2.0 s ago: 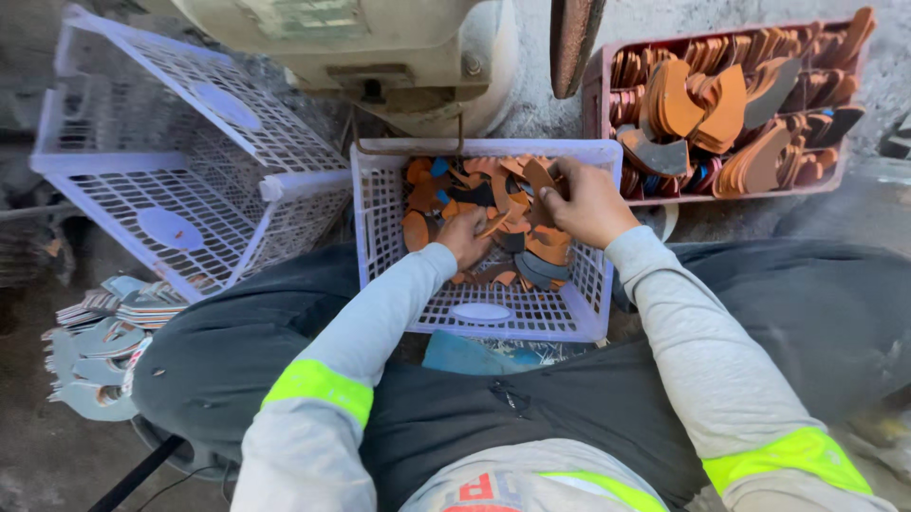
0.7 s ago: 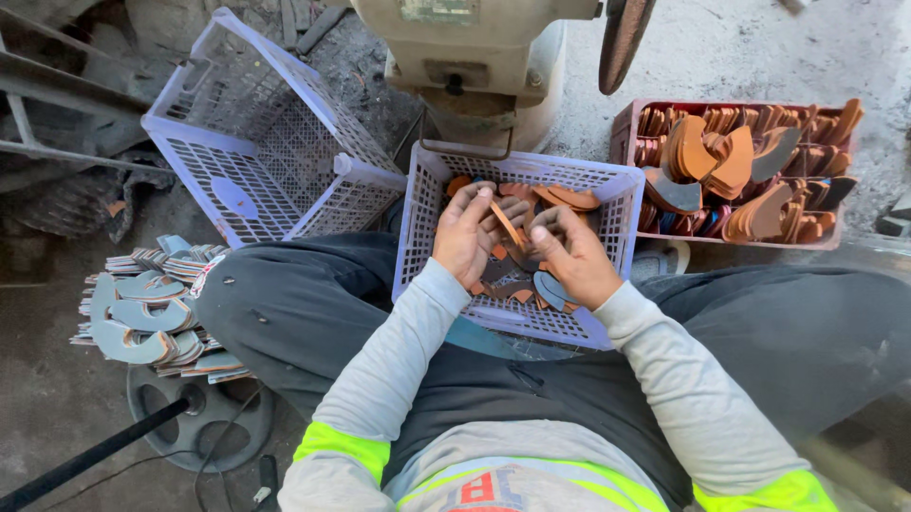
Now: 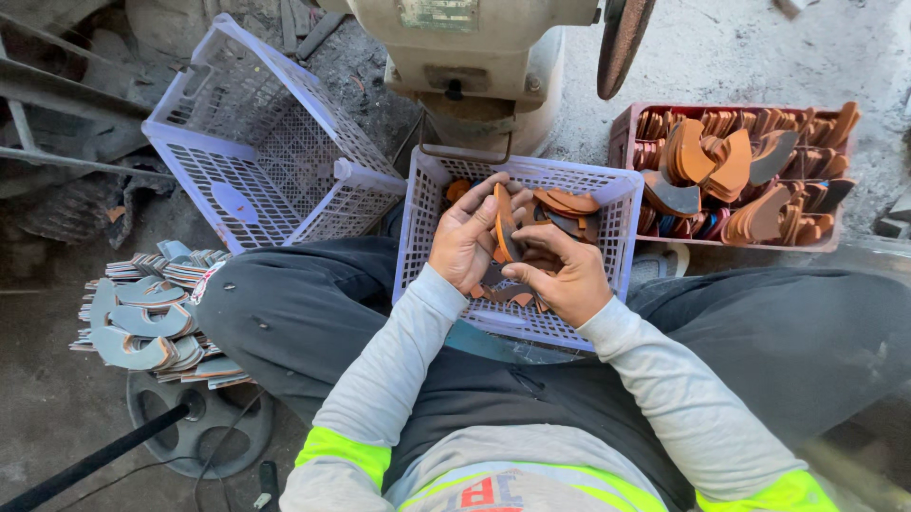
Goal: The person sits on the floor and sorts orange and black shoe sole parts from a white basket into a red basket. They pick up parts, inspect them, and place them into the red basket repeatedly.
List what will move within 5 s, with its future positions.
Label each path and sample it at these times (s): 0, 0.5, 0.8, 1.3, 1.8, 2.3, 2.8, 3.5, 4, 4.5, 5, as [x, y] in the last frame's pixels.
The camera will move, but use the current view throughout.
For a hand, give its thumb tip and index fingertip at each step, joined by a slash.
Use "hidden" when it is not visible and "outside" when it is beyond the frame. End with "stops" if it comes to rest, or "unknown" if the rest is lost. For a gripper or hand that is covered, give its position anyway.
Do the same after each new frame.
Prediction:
small stack of curved orange sole parts: [504, 223] [498, 224] [505, 222] [516, 223] [515, 219] [473, 217] [474, 206] [515, 217] [524, 229] [536, 223] [526, 214]
left hand: [489, 197]/[505, 176] [479, 194]/[495, 177] [491, 198]/[500, 179] [518, 212]/[516, 180] [515, 223]/[515, 189] [489, 229]/[474, 204] [475, 216]/[474, 197] [510, 211]/[513, 185] [510, 206]/[514, 198] [505, 198]/[516, 185] [499, 194]/[505, 185]
right hand: [509, 273]/[515, 237] [544, 240]/[533, 209] [512, 265]/[521, 229] [531, 254]/[536, 229] [522, 255]/[536, 225] [528, 267]/[531, 248] [516, 262]/[524, 233] [522, 254]/[526, 220] [535, 247]/[526, 226] [558, 234]/[540, 215] [547, 238]/[549, 217]

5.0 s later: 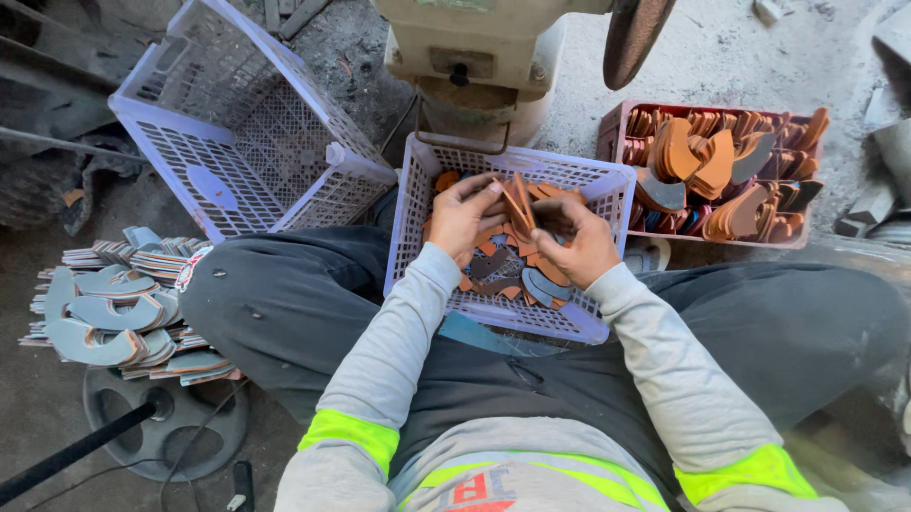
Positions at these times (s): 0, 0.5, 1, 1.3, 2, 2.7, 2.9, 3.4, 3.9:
small stack of curved orange sole parts: [520, 206] [531, 204] [523, 206] [521, 207] [569, 208] [569, 202] [563, 199] [563, 189] [520, 202]
curved orange sole part: hidden hidden hidden hidden hidden [522, 253] [524, 224] [508, 211] [512, 195]
left hand: [493, 185]/[498, 177] [499, 184]/[507, 179] [509, 187]/[503, 175] [510, 187]/[508, 177] [486, 274]/[487, 268] [532, 260]/[525, 246] [518, 220]/[534, 198] [492, 218]/[522, 183] [509, 207]/[508, 170]
right hand: [541, 230]/[542, 209] [558, 209]/[562, 203] [539, 215]/[545, 204] [535, 220]/[543, 210] [562, 223]/[577, 206] [580, 203]/[582, 200] [582, 195]/[580, 193] [566, 194]/[572, 185] [530, 234]/[530, 189]

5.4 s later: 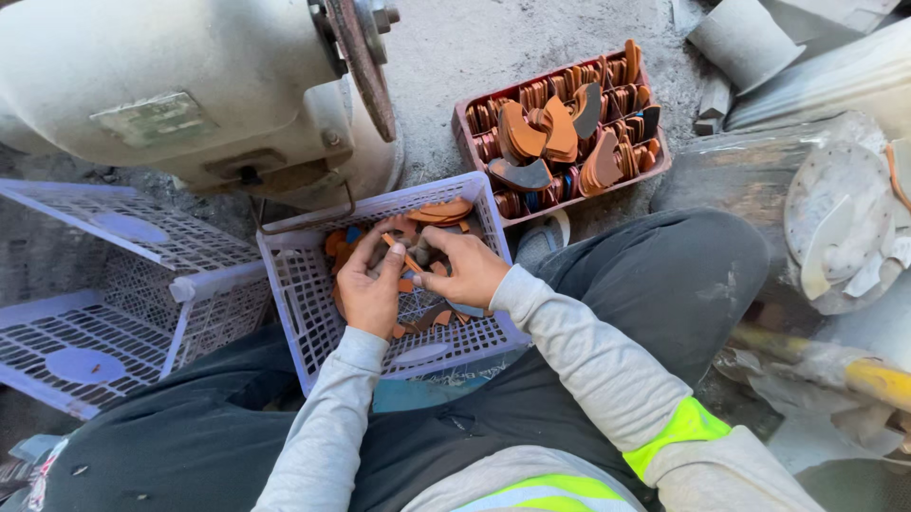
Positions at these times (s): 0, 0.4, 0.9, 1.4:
small stack of curved orange sole parts: [404, 256] [415, 260] [410, 246] [520, 130]
curved orange sole part: [401, 256] [412, 260] [408, 244] [517, 130]
right hand: [416, 281]/[426, 252] [419, 274]/[420, 248] [419, 265]/[424, 244] [526, 178]/[527, 149]

